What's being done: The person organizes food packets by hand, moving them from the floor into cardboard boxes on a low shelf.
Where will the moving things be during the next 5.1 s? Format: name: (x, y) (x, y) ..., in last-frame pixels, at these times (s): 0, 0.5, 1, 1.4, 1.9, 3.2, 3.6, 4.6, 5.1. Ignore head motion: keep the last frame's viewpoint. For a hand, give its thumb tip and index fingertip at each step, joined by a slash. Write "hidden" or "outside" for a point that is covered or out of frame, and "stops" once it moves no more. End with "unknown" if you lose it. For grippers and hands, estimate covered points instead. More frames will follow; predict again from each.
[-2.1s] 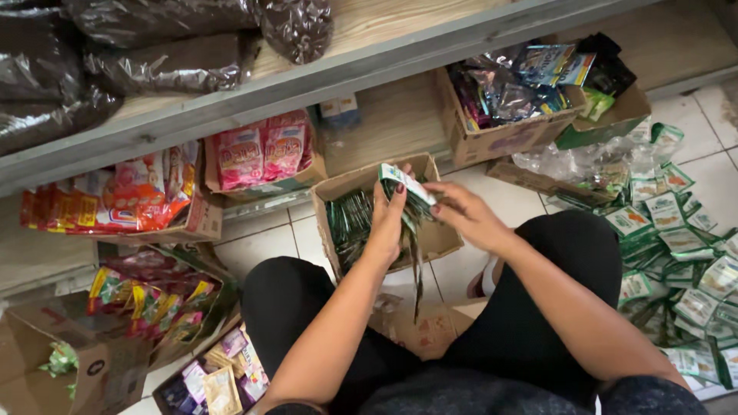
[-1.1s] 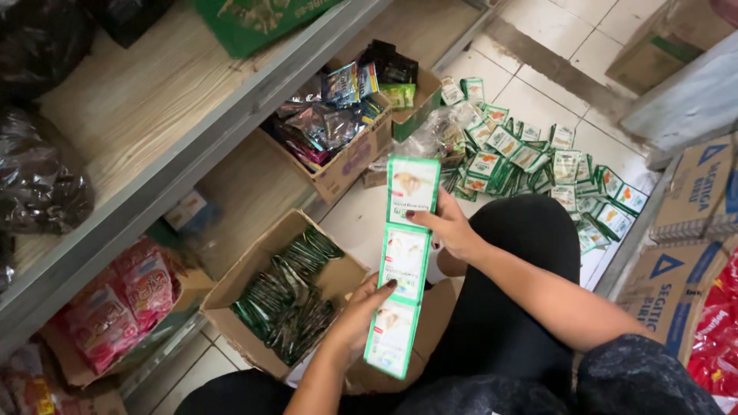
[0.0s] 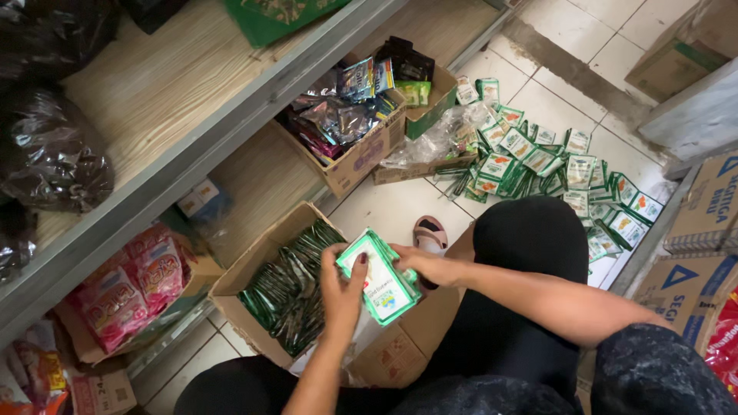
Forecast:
green and white seasoning sachet strip: (378, 277) (357, 268) (343, 260) (339, 260) (339, 280) (324, 270) (322, 239) (312, 239) (314, 238)
left hand: (365, 256)/(351, 247) (329, 267)/(335, 234) (294, 271)/(306, 239) (312, 271)/(304, 241) (319, 265)/(315, 263) (208, 328)/(200, 316) (204, 325)/(200, 311) (206, 317)/(207, 303) (214, 309)/(215, 294)
right hand: (393, 270)/(371, 249) (370, 292)/(360, 244) (348, 280)/(344, 236) (344, 289)/(339, 238) (344, 296)/(335, 257) (344, 284)/(326, 246) (353, 263)/(337, 257) (327, 286)/(308, 270) (339, 276)/(324, 267)

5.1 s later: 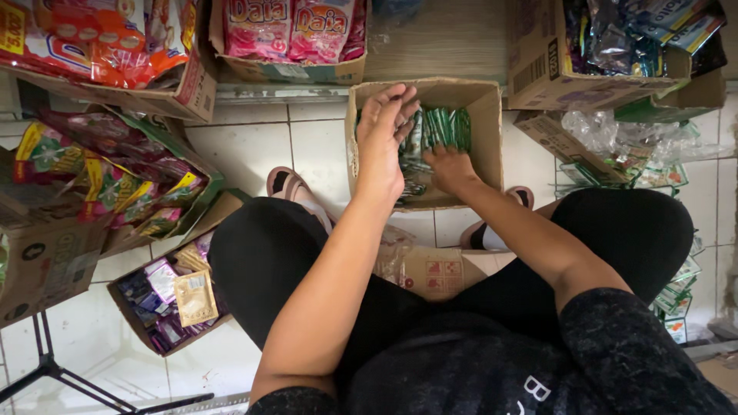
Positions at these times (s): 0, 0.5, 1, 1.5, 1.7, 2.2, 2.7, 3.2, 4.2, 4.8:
green and white seasoning sachet strip: (450, 128) (454, 123) (452, 128) (452, 131) (449, 131) (452, 127) (491, 136) (578, 155) stops
left hand: (394, 102)/(400, 91) (427, 147)/(422, 137) (423, 226)/(396, 201) (440, 249)/(421, 205) (439, 249)/(423, 206) (428, 246)/(427, 200) (453, 210)/(446, 165) (648, 221)/(699, 175) (621, 243)/(671, 217) (619, 244)/(658, 217)
right hand: (434, 179)/(429, 159) (448, 168)/(435, 147) (434, 178)/(425, 165) (425, 167)/(421, 155) (429, 181)/(423, 158) (427, 170)/(440, 151) (454, 166)/(455, 135) (681, 220)/outside (631, 248)/(677, 236) (628, 250)/(670, 241)

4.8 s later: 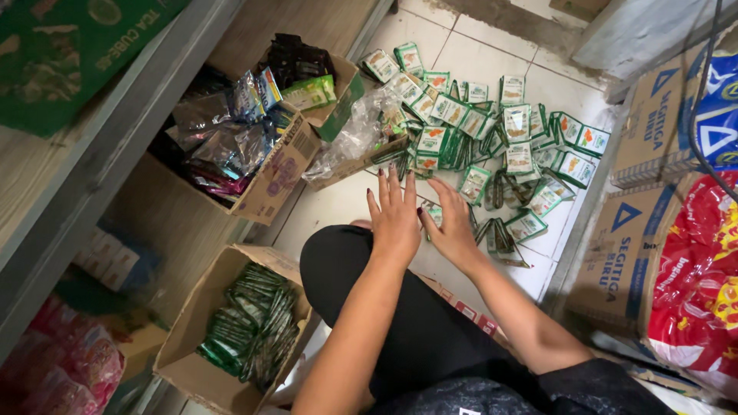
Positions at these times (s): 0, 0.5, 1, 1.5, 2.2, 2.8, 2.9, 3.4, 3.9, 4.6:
green and white seasoning sachet strip: (475, 226) (466, 217) hidden hidden (121, 394) (122, 385) (126, 391) (118, 401) (103, 405) (118, 395)
left hand: (417, 211)/(408, 174) (417, 222)/(401, 188) (406, 228)/(398, 218) (273, 293)/(250, 270) (126, 395)/(142, 357) outside/(109, 390) (103, 411)/(82, 404) (147, 387)/(118, 384) outside outside
right hand: (421, 213)/(431, 179) (432, 225)/(441, 200) (444, 212)/(469, 186) (350, 207)/(337, 161) (165, 346)/(144, 336) (169, 306)/(166, 303) (174, 316)/(160, 312) (174, 354)/(147, 343) (187, 320)/(155, 289) (160, 284)/(139, 285)

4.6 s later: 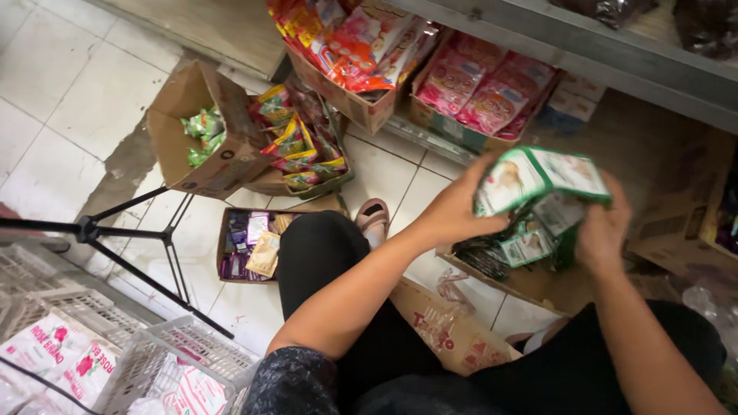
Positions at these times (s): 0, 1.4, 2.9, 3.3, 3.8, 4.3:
green and white seasoning sachet strip: (539, 196) (510, 225) (509, 207) (519, 197) (516, 205) (512, 207)
left hand: (503, 225)/(492, 154) (515, 222)/(512, 210) (489, 188)/(487, 166) (493, 195)/(505, 176) (514, 212)/(496, 172) (510, 210)/(504, 187)
right hand: (591, 191)/(588, 171) (531, 205)/(528, 204) (503, 243)/(522, 228) (521, 207)/(530, 186) (518, 212)/(535, 188) (512, 217)/(533, 191)

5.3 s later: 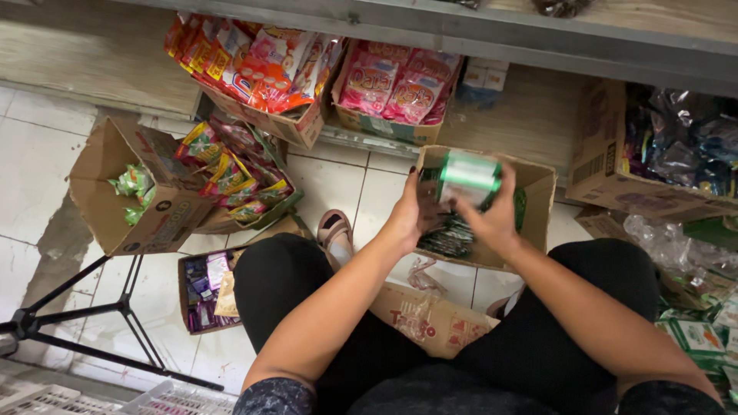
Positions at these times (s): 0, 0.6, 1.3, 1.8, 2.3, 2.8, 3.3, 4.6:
green and white seasoning sachet strip: (466, 181) (466, 179) (484, 198) (491, 227) (477, 222) (472, 223) (469, 222) hidden
left hand: (413, 174)/(439, 187) (424, 169)/(445, 168) (446, 208)/(432, 191) (421, 227)/(420, 202) (420, 243)/(417, 217) (426, 246)/(416, 221) (429, 245)/(416, 218) (582, 252)/(614, 197)
right hand: (456, 200)/(494, 160) (459, 192)/(489, 154) (487, 216)/(496, 188) (504, 243)/(493, 219) (498, 232)/(491, 224) (493, 234)/(484, 221) (492, 235)/(487, 222) (632, 269)/(685, 241)

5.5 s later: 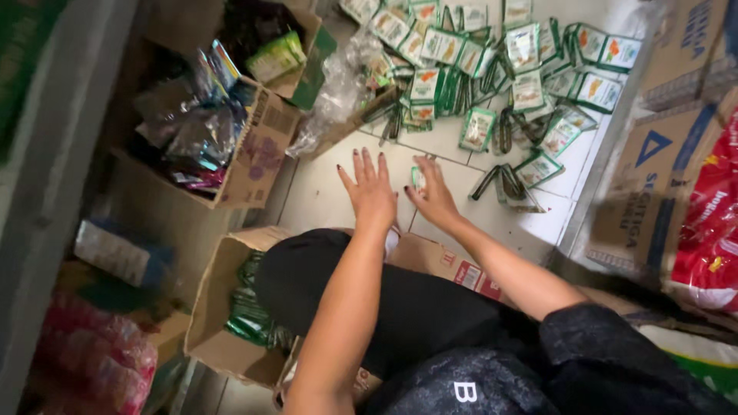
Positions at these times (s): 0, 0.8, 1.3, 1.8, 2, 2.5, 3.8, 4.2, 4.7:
green sachet strip with orange turmeric picture: (419, 176) (385, 113) (348, 46) (182, 376) (188, 328) (213, 328) (203, 337) (192, 302) (401, 166)
left hand: (395, 189)/(378, 149) (418, 140)/(390, 115) (239, 272)/(203, 254) (163, 372)/(171, 315) (190, 329)/(214, 288) (190, 339)/(220, 303) (204, 342)/(200, 317) (206, 326)/(182, 310) (392, 142)/(391, 135)
right hand: (410, 188)/(420, 157) (420, 121)/(449, 100) (386, 77)/(403, 10) (208, 357)/(133, 292) (191, 361)/(132, 309) (222, 311)/(210, 297) (221, 327)/(187, 304) (229, 313)/(212, 276) (398, 170)/(406, 154)

